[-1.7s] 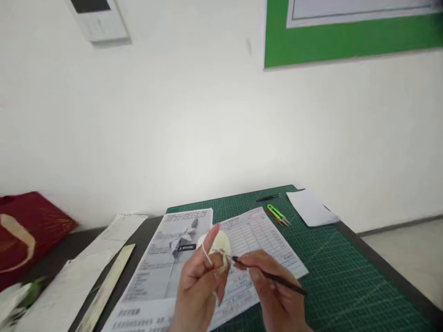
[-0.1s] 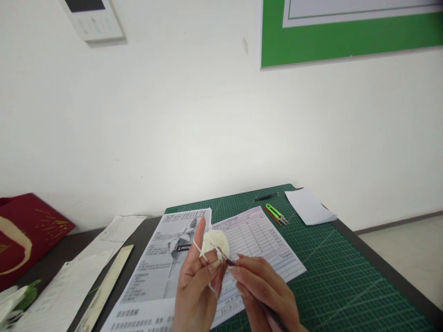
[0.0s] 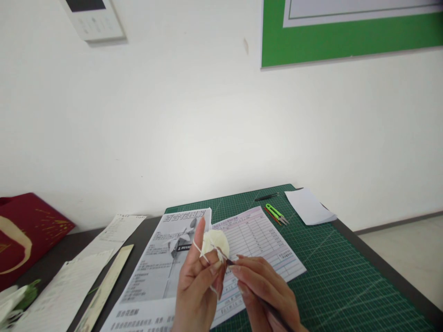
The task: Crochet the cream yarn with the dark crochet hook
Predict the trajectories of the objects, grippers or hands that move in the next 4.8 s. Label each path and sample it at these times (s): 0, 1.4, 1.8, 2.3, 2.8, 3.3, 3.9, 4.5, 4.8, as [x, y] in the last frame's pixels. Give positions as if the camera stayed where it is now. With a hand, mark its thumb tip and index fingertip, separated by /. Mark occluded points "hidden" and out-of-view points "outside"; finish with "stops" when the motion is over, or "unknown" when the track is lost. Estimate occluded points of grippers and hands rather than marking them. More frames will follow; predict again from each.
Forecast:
dark crochet hook: [255, 292] [260, 264] [262, 266] [265, 266] [276, 282] [257, 306] [237, 292] stops
cream yarn crochet piece: [220, 257] [221, 295] [222, 294] [222, 292] [222, 285] [220, 277] [224, 266] stops
left hand: [218, 258]/[200, 222] [212, 294]/[234, 244] [210, 294]/[234, 244] [211, 293]/[235, 245] [213, 282]/[232, 239] [211, 277]/[227, 234] [219, 268]/[213, 224] [216, 268]/[209, 224] [217, 267]/[208, 222]
right hand: [244, 288]/[235, 272] [267, 256]/[252, 266] [269, 257]/[256, 270] [271, 260]/[257, 273] [270, 286]/[253, 283] [259, 324]/[240, 310] [231, 298]/[225, 299] [238, 300]/[230, 299] [233, 295]/[222, 299]

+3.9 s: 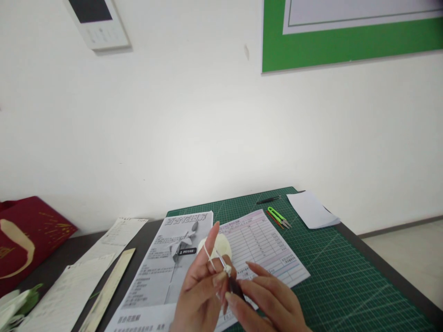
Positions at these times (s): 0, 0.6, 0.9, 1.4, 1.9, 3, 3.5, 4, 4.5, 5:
dark crochet hook: [241, 297] [242, 298] [240, 296] [253, 295] [272, 272] [262, 263] [258, 278] [260, 263] [264, 263] [252, 250]
cream yarn crochet piece: [227, 270] [226, 270] [225, 269] [225, 270] [222, 272] [229, 263] [221, 265] [216, 264] [216, 270] [226, 259]
left hand: [222, 273]/[216, 227] [220, 273]/[212, 227] [220, 272]/[211, 226] [218, 270]/[214, 228] [215, 274]/[218, 230] [229, 260]/[219, 234] [217, 268]/[227, 232] [211, 265]/[225, 232] [210, 270]/[225, 238] [230, 266]/[228, 239]
right hand: [235, 303]/[229, 304] [242, 306]/[235, 305] [237, 300]/[226, 304] [248, 303]/[237, 295] [268, 281]/[257, 275] [251, 265]/[247, 255] [249, 281]/[244, 275] [258, 267]/[254, 257] [264, 265]/[259, 263] [253, 245]/[247, 243]

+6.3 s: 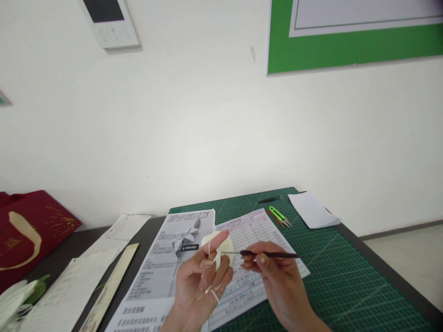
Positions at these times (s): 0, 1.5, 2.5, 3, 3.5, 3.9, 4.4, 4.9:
dark crochet hook: [260, 254] [252, 253] [258, 261] [259, 266] [260, 266] [257, 269] [258, 267] [253, 252]
cream yarn crochet piece: [217, 260] [235, 260] [239, 270] [238, 275] [237, 272] [231, 268] [233, 269] [230, 263]
left hand: [213, 263]/[229, 235] [241, 270]/[246, 239] [224, 272]/[236, 242] [231, 287]/[245, 250] [226, 270]/[232, 240] [225, 268]/[228, 235] [226, 272]/[236, 236] [224, 265]/[225, 231]
right hand: [258, 257]/[254, 249] [242, 259]/[237, 252] [246, 269]/[245, 261] [245, 282]/[249, 273] [243, 277]/[247, 268] [234, 279]/[235, 238] [228, 286]/[234, 254] [251, 251]/[248, 250]

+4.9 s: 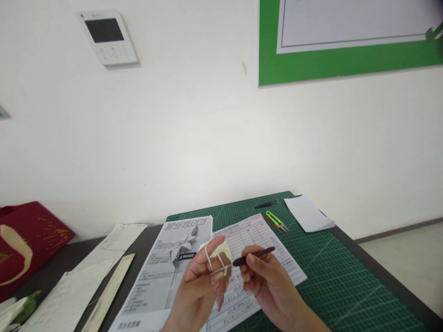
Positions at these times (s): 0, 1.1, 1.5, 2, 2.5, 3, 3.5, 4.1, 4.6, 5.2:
dark crochet hook: [248, 258] [243, 267] [242, 264] [250, 266] [252, 263] [256, 267] [256, 267] [269, 278] [256, 266] [270, 284]
cream yarn crochet piece: [226, 270] [217, 267] [220, 279] [219, 292] [217, 293] [217, 295] [217, 294] [218, 288] [217, 291] [218, 287]
left hand: [220, 272]/[221, 238] [212, 269]/[209, 226] [210, 280]/[216, 235] [209, 292]/[217, 245] [211, 294]/[216, 245] [208, 294]/[218, 243] [208, 293]/[218, 244] [209, 286]/[218, 240] [209, 290]/[217, 240] [210, 282]/[220, 240]
right hand: [246, 257]/[244, 257] [241, 273]/[238, 267] [244, 264]/[236, 262] [253, 261]/[246, 265] [253, 258]/[247, 261] [258, 263]/[250, 267] [259, 267]/[250, 269] [267, 281]/[254, 277] [258, 264]/[250, 266] [265, 290]/[252, 284]

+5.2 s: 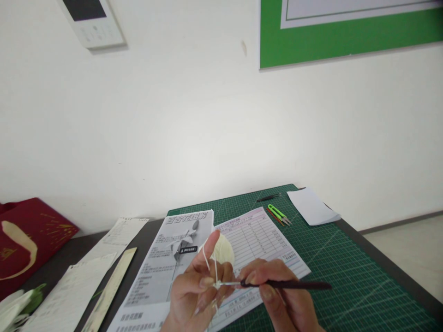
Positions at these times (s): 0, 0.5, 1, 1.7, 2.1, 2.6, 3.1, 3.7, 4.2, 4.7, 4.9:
dark crochet hook: [273, 284] [256, 306] [243, 304] [250, 292] [267, 278] [265, 263] [250, 255] [255, 284] [256, 264] [257, 260] [257, 260]
cream yarn crochet piece: [217, 285] [214, 277] [216, 273] [216, 270] [216, 275] [217, 277] [228, 265] [226, 258] [217, 259] [214, 263] [213, 265]
left hand: [209, 280]/[220, 236] [206, 272]/[216, 230] [209, 272]/[213, 228] [206, 272]/[202, 231] [206, 275]/[208, 234] [207, 274]/[210, 237] [221, 265]/[217, 236] [223, 256]/[217, 230] [213, 261]/[220, 228] [207, 265]/[217, 230] [206, 268]/[218, 232]
right hand: [268, 291]/[254, 283] [252, 320]/[245, 301] [241, 315]/[227, 302] [247, 306]/[238, 293] [263, 286]/[251, 280] [268, 263]/[255, 264] [251, 251]/[242, 249] [243, 279]/[236, 268] [251, 266]/[246, 256] [255, 262]/[251, 255] [256, 263]/[250, 255]

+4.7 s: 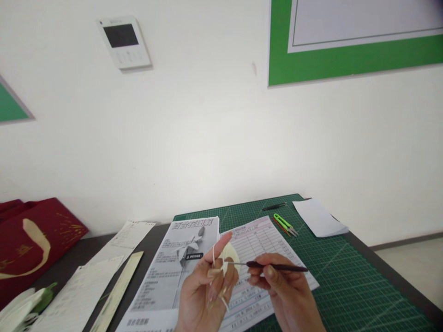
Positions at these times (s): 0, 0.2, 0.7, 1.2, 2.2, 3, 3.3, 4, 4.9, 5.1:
dark crochet hook: [267, 267] [268, 266] [266, 259] [262, 256] [263, 274] [267, 270] [269, 272] [264, 263] stops
cream yarn crochet piece: [225, 267] [224, 269] [230, 273] [237, 266] [224, 270] [220, 277] [221, 279] [229, 282] [244, 269] [245, 269]
left hand: [218, 270]/[228, 236] [218, 272]/[228, 237] [225, 273]/[229, 244] [240, 272]/[240, 246] [220, 272]/[230, 240] [214, 281]/[232, 248] [213, 285]/[231, 254] [223, 292]/[227, 291] [251, 283]/[254, 303] [250, 283]/[253, 297]
right hand: [266, 269]/[261, 261] [266, 269]/[260, 261] [267, 256]/[261, 255] [261, 252]/[255, 250] [257, 279]/[253, 272] [265, 273]/[262, 267] [268, 278]/[263, 275] [266, 257]/[258, 257] [251, 268]/[247, 261] [252, 270]/[251, 263]

